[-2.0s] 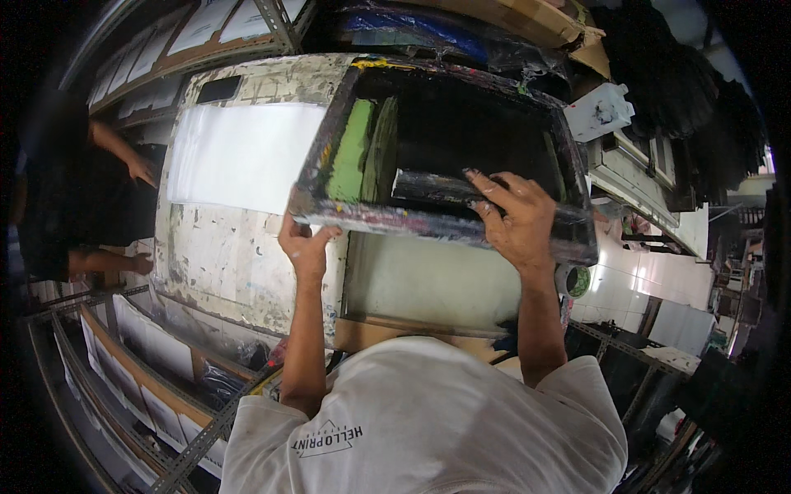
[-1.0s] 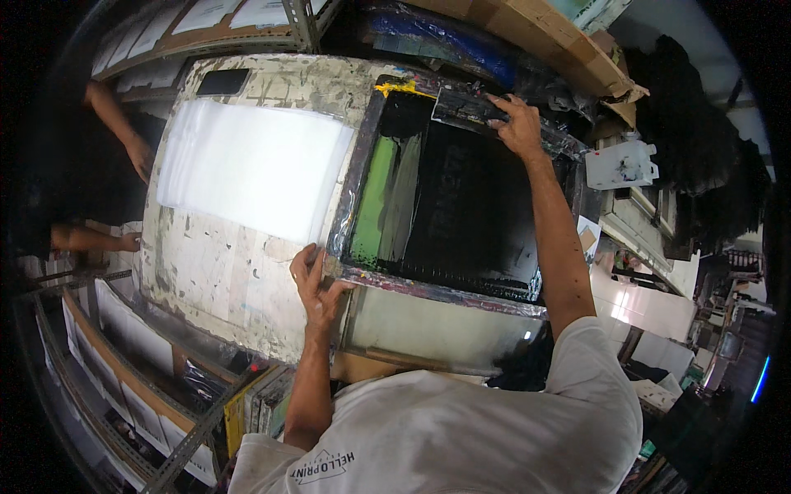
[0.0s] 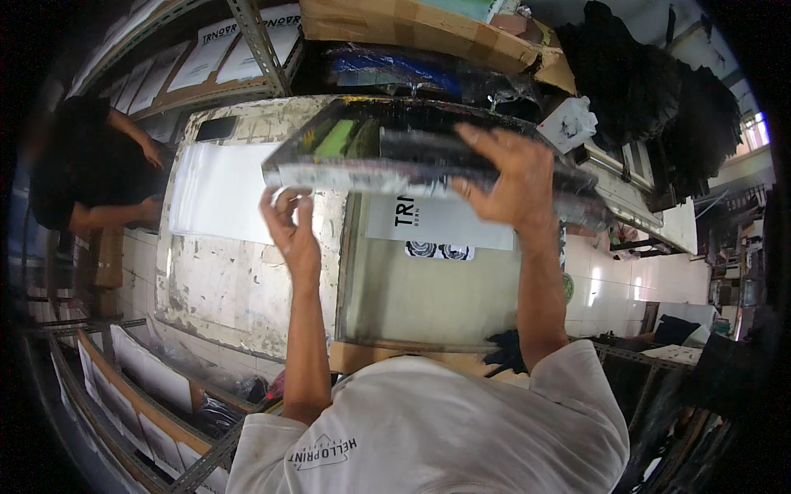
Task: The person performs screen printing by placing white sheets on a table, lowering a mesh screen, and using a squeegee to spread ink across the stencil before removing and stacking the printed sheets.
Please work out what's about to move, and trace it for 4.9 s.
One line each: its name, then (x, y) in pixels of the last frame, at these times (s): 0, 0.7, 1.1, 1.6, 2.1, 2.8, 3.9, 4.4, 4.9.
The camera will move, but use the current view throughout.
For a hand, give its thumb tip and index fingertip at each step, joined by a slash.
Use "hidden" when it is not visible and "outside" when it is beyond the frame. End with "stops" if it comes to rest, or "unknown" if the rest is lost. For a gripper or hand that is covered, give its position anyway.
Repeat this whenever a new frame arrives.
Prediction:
ink-stained screen printing frame: (430, 154) (453, 94) (416, 80) (423, 82) (413, 71) (440, 80) (442, 85) (441, 95) (422, 178)
black squeegee: (476, 154) (500, 68) (478, 55) (483, 53) (475, 50) (494, 57) (492, 59) (497, 68) (457, 216)
white translucent sheet: (439, 220) (447, 192) (339, 202) (234, 200) (234, 200) (234, 200) hidden hidden hidden
white translucent sheet: (232, 191) (232, 191) (232, 191) (240, 192) (245, 192) (416, 181) (438, 195) stops
left hand: (310, 201)/(285, 187) (367, 217)/(365, 218) (259, 244)/(257, 243) (276, 229)/(259, 216) (276, 217)/(273, 214) (437, 217)/(441, 193) (463, 239)/(470, 219) (441, 213)/(432, 179) (336, 254)/(299, 224)
right hand: (455, 186)/(461, 129) (464, 75)/(479, 45) (469, 70)/(486, 39) (478, 70)/(495, 37) (475, 66)/(492, 35) (463, 62)/(480, 31) (465, 66)/(476, 35) (469, 82)/(482, 48) (449, 225)/(444, 196)

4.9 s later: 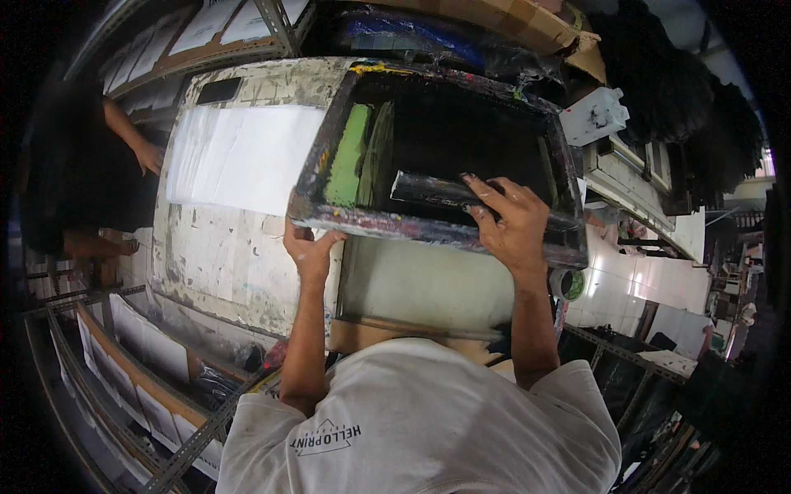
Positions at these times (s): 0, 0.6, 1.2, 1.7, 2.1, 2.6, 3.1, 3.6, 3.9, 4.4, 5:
ink-stained screen printing frame: (442, 154) (434, 165) (430, 163) (447, 154) (465, 97) (481, 70) (457, 55) (459, 47) stops
black squeegee: (480, 200) (466, 159) (470, 99) (483, 218) (534, 90) (548, 56) (542, 45) (536, 36) stops
white translucent sheet: (458, 171) (458, 171) (458, 171) (458, 171) (458, 171) (462, 172) (313, 181) (59, 136) stops
left hand: (343, 229)/(304, 194) (357, 252)/(317, 221) (357, 254)/(317, 225) (340, 220)/(299, 194) (350, 165)/(332, 158) (388, 197)/(385, 196) (252, 218)/(248, 216) (306, 201)/(297, 188) (307, 203)/(300, 198) (307, 205)/(302, 198) (259, 173)/(259, 169)
right hand: (469, 209)/(467, 177) (459, 171)/(452, 133) (464, 105)/(451, 84) (458, 229)/(455, 189) (487, 103)/(503, 56) (504, 64)/(521, 28) (497, 52)/(517, 17) (499, 46)/(523, 14) stops

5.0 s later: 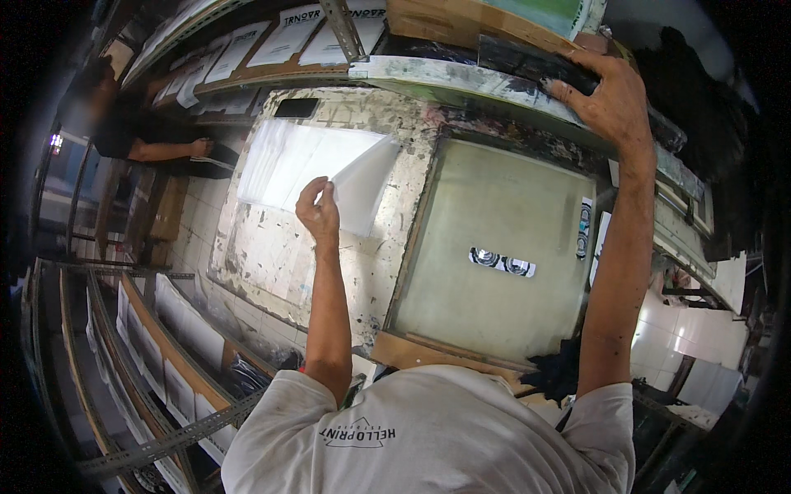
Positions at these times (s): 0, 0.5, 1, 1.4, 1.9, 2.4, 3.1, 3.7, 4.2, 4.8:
ink-stained screen printing frame: (509, 90) (509, 89) (506, 95) (503, 91) (504, 91) (533, 99) (521, 94) (521, 114) (496, 196) (494, 197)
black squeegee: (575, 77) (576, 77) (576, 78) (575, 77) (575, 74) (583, 78) (590, 86) (577, 93) (515, 244) (524, 164)
white translucent sheet: (328, 175) (335, 177) (424, 193) (425, 194) (414, 195) (491, 189) (510, 206) stops
left hand: (330, 188)/(330, 184) (319, 170)/(317, 167) (446, 232)/(447, 212) (373, 213)/(365, 207) (361, 209)/(345, 192) (498, 234)/(497, 202) (520, 255)/(523, 225) (508, 233)/(495, 191) (406, 263)/(374, 229) (411, 275)/(376, 242)
right hand: (550, 90)/(569, 56) (548, 88)/(571, 56) (547, 93)/(569, 61) (546, 91)/(569, 56) (549, 89)/(572, 57) (546, 76)/(564, 49) (549, 74)/(563, 51) (550, 107)/(562, 77) (504, 243)/(503, 217) (516, 173)/(512, 138)

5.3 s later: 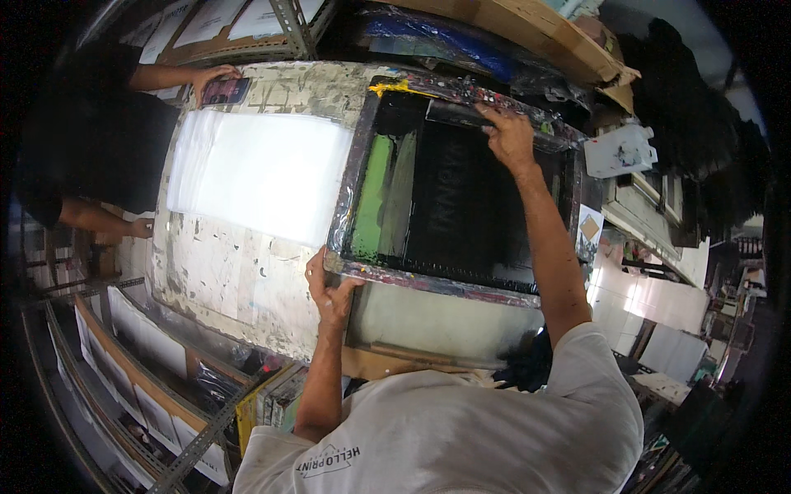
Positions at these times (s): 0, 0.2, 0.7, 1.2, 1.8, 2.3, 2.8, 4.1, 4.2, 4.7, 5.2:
ink-stained screen printing frame: (460, 188) (462, 186) (493, 194) (538, 112) (506, 88) (503, 82) (482, 87) (540, 98) (543, 98) (548, 102) (468, 77)
black squeegee: (497, 126) (497, 169) (546, 215) (601, 101) (599, 86) (599, 82) (576, 71) (604, 87) (606, 88) (610, 90) (582, 75)
white translucent sheet: (487, 206) (487, 206) (487, 206) (483, 198) (404, 197) (273, 228) (273, 228) hidden hidden hidden hidden
white translucent sheet: (262, 175) (262, 175) (262, 175) (262, 175) (262, 175) (262, 175) (262, 175) (477, 193) (479, 195) (483, 198) (473, 195)
left hand: (362, 275)/(326, 246) (358, 273)/(322, 242) (332, 210)/(287, 184) (399, 229)/(392, 227) (303, 227)/(301, 228) (237, 245)/(220, 243) (321, 222)/(314, 216) (499, 231)/(508, 206) (501, 232)/(510, 208) (505, 245)/(515, 221) (506, 255)/(511, 228)
right hand: (490, 122)/(478, 102) (488, 170)/(474, 148) (508, 240)/(532, 182) (559, 103)/(579, 63) (567, 93)/(593, 55) (573, 93)/(600, 56) (580, 89)/(598, 52) (569, 83)/(591, 50) (570, 81)/(590, 48) (579, 90)/(592, 52) (587, 101)/(599, 60)

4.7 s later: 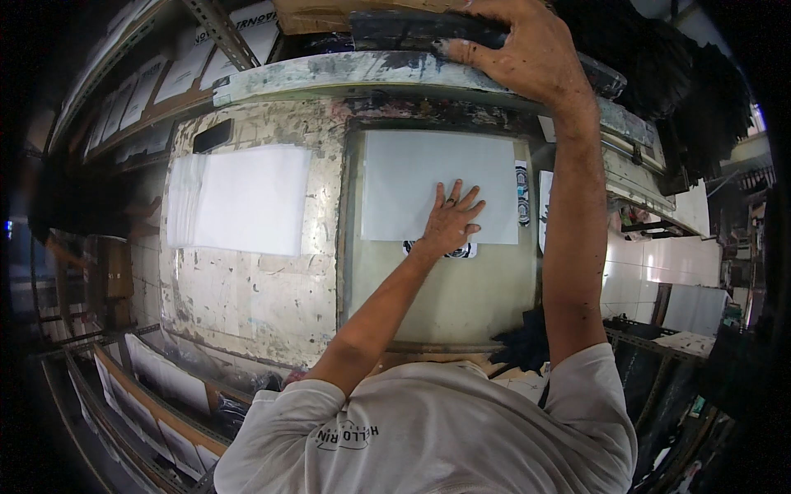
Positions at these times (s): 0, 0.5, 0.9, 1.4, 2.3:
ink-stained screen printing frame: (433, 73) (374, 78) (380, 142) (411, 191) (406, 193)
black squeegee: (488, 40) (470, 39) (462, 129) (448, 238) (442, 110)
white translucent sheet: (440, 186) (431, 187) (416, 223) hidden hidden
left hand: (478, 228)/(483, 204) (479, 237)/(479, 211) (352, 210)/(281, 180) (361, 268)/(312, 248) (358, 275)/(312, 255)
right hand: (452, 51)/(463, 14) (479, 60)/(483, 20) (476, 138)/(463, 93) (452, 244)/(437, 215) (445, 113)/(428, 94)

